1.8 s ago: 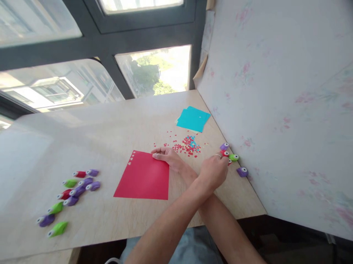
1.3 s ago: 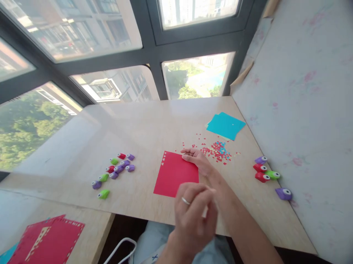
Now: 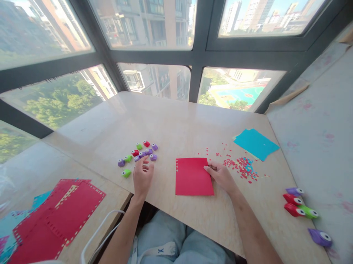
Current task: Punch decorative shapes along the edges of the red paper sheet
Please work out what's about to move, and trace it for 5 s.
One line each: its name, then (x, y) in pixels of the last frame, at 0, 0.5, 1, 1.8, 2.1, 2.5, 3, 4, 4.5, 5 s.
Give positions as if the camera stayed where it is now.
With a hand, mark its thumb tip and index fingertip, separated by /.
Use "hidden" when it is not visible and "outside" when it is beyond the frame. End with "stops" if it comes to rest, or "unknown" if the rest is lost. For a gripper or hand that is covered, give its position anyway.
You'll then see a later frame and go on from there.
red paper sheet: (194, 177) (194, 175) (198, 173) (200, 172) (199, 172) (198, 171) (196, 172) (197, 175) stops
purple craft punch: (153, 157) (164, 160) (175, 164) (177, 165) stops
left hand: (153, 162)/(149, 158) (167, 161)/(164, 158) (177, 167)/(176, 159) stops
right hand: (204, 167)/(202, 168) (205, 165)/(202, 165) (208, 163)/(205, 162) (209, 162)/(206, 163) (209, 162)/(206, 162) (209, 162)/(206, 164) (207, 163)/(204, 162) (208, 164)/(208, 167) stops

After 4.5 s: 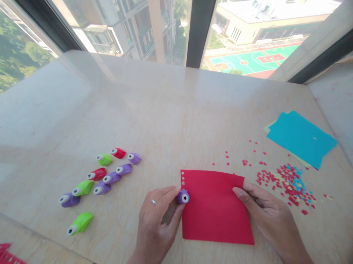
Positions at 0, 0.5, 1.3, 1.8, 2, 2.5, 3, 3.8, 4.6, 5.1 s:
red paper sheet: (215, 206) (215, 205) (213, 204) (214, 204) (214, 203) (212, 202) (212, 202) (213, 203) (214, 204) (220, 199)
left hand: (180, 203)/(182, 191) (179, 202)/(181, 190) (180, 203)/(182, 191) (179, 203)/(181, 193) (180, 203)/(182, 193) (182, 204)/(182, 191) (181, 193)/(167, 206) (194, 203)/(171, 204) (191, 203)/(172, 201) (188, 209)/(181, 194)
right hand: (235, 191)/(233, 187) (235, 190)/(232, 186) (234, 189)/(229, 188) (235, 189)/(230, 184) (235, 190)/(230, 184) (234, 189)/(229, 186) (235, 190)/(227, 187) (236, 190)/(228, 190) (239, 192)/(229, 189) (247, 191)/(235, 184)

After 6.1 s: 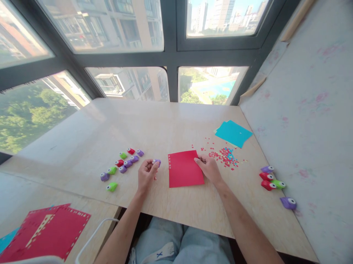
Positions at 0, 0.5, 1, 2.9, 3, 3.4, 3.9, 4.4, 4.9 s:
red paper sheet: (185, 169) (197, 160) (212, 147) (187, 166) (187, 166) (186, 167) stops
purple craft punch: (157, 163) (158, 166) (159, 168) (273, 197) stops
purple craft punch: (135, 158) (135, 158) (135, 158) (135, 158) (135, 158) (135, 158) (135, 158) (146, 158) (151, 158)
left hand: (159, 162)/(155, 163) (161, 166)/(157, 167) (161, 168)/(157, 169) (275, 202)/(269, 196) (276, 200)/(270, 194) (239, 191)/(241, 191) (142, 167)/(133, 159) (143, 167)/(142, 161) (150, 163)/(150, 155)
right hand: (196, 159)/(194, 161) (209, 153)/(207, 156) (222, 147)/(221, 148) (198, 156)/(201, 162) unknown

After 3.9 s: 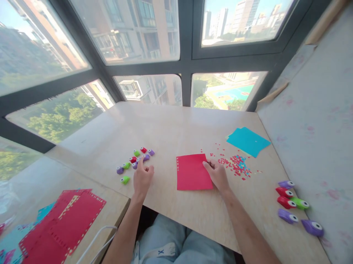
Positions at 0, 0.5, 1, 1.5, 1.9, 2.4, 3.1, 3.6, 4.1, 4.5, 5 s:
purple craft punch: (146, 157) (157, 157) (160, 157) (175, 168) (176, 168) (174, 168) (174, 169) (175, 170) stops
left hand: (152, 165)/(144, 156) (152, 165)/(152, 160) (159, 162)/(159, 155) (173, 171)/(172, 170) (174, 172)/(175, 165) (173, 171)/(175, 167) (173, 172)/(176, 167) (175, 173)/(176, 169) stops

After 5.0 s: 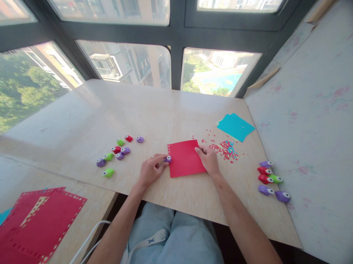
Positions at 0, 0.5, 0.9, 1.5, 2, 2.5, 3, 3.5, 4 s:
left hand: (167, 163)/(168, 157) (169, 163)/(169, 159) (169, 163)/(168, 158) (169, 163)/(167, 157) (164, 154)/(156, 165) (172, 158)/(162, 163) (173, 158)/(163, 160) stops

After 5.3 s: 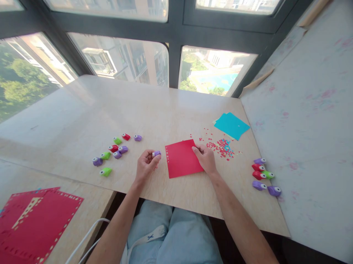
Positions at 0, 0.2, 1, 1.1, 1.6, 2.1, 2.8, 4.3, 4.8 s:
red paper sheet: (183, 158) (188, 155) (185, 156) (186, 155) (188, 148) (189, 147) (195, 145) (184, 154) (183, 156)
purple craft punch: (156, 154) (159, 155) (152, 155) (156, 155) (268, 199) (261, 196) hidden (266, 192) (266, 192)
purple craft punch: (117, 155) (117, 155) (117, 155) (117, 155) (117, 155) (117, 155) (117, 155) (120, 158) (144, 161)
left hand: (160, 156)/(156, 156) (163, 157)/(159, 156) (157, 155)/(152, 154) (162, 157)/(156, 155) (269, 203)/(266, 197) (260, 197)/(256, 192) (288, 203)/(268, 196) (122, 160)/(121, 155) (145, 162)/(142, 161)
right hand: (194, 148)/(192, 150) (199, 146)/(197, 147) (196, 145)/(194, 147) (197, 145)/(195, 148) (203, 140)/(202, 147) (203, 140)/(202, 148) (207, 140)/(203, 142) (198, 145)/(196, 144) (196, 146)/(194, 146)

